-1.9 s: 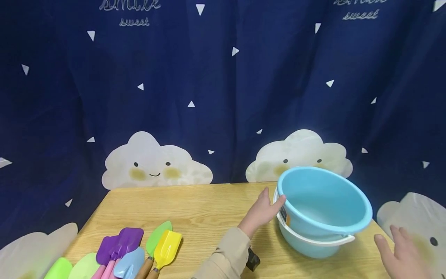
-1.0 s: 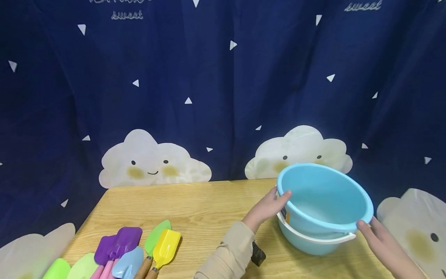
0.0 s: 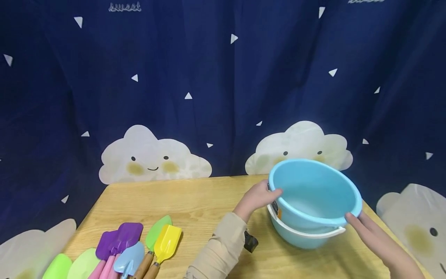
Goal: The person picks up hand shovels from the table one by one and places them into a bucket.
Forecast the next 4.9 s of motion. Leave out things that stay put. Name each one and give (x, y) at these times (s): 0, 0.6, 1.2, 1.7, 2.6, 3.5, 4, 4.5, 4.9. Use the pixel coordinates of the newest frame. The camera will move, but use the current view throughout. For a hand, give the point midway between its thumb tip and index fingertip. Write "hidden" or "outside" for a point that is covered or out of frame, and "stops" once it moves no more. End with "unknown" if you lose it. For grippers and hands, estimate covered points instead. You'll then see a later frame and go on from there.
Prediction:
left hand: (281, 187) (276, 185) (262, 185) (218, 210) (171, 240) (155, 265) (156, 268) (158, 266) (159, 263)
right hand: (350, 207) (347, 208) (342, 211) stops

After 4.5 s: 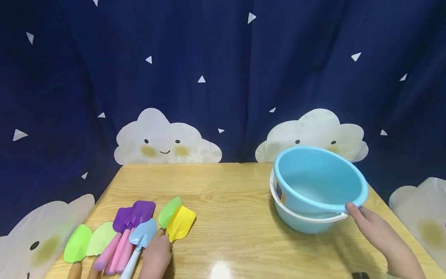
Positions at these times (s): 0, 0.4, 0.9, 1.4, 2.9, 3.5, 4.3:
yellow shovel with wooden handle: (175, 233) (178, 228) (181, 224) (184, 221) (190, 210) (201, 198) (222, 186)
left hand: (171, 243) (172, 241) (175, 242) (179, 240) (189, 224) (198, 212) (216, 199)

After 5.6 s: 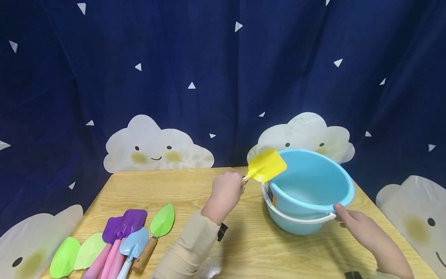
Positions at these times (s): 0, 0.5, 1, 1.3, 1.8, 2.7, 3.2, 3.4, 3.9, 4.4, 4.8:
yellow shovel with wooden handle: (252, 174) (276, 175) (296, 184) (302, 190) (312, 200) hidden hidden hidden (293, 192) stops
left hand: (245, 186) (262, 182) (283, 184) (292, 189) (300, 192) (296, 189) (289, 185) (279, 183) (250, 188) (232, 194) (222, 199)

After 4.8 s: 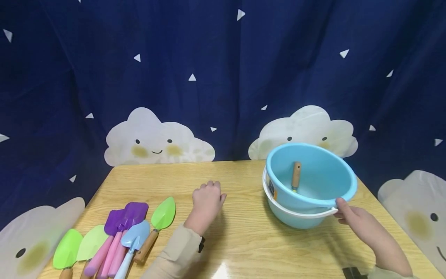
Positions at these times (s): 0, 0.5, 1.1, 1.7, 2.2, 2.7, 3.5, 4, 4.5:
left hand: (223, 194) (209, 200) (192, 207) (173, 217) (160, 225) (154, 231) (155, 235) (156, 236) (159, 235)

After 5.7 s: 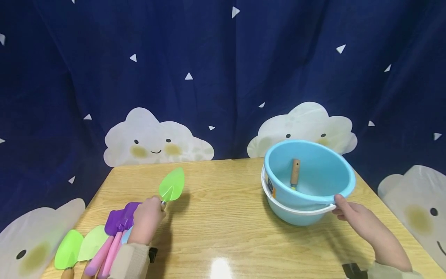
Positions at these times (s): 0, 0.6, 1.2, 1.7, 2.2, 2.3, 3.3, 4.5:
green pointed shovel with wooden handle: (167, 195) (172, 185) (179, 179) (187, 175) (194, 173) (196, 173) (225, 170) (256, 164)
left hand: (163, 212) (168, 200) (175, 192) (183, 186) (190, 185) (192, 184) (219, 177) (241, 171)

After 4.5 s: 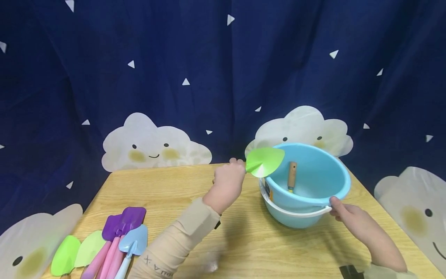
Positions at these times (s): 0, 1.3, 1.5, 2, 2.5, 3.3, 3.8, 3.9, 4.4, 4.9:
green pointed shovel with wooden handle: (252, 167) (291, 183) (293, 188) (287, 187) (285, 186) (281, 184) stops
left hand: (237, 174) (284, 175) (289, 173) (288, 182) (290, 176) (275, 178) (242, 170) (237, 171) (215, 183) (197, 193)

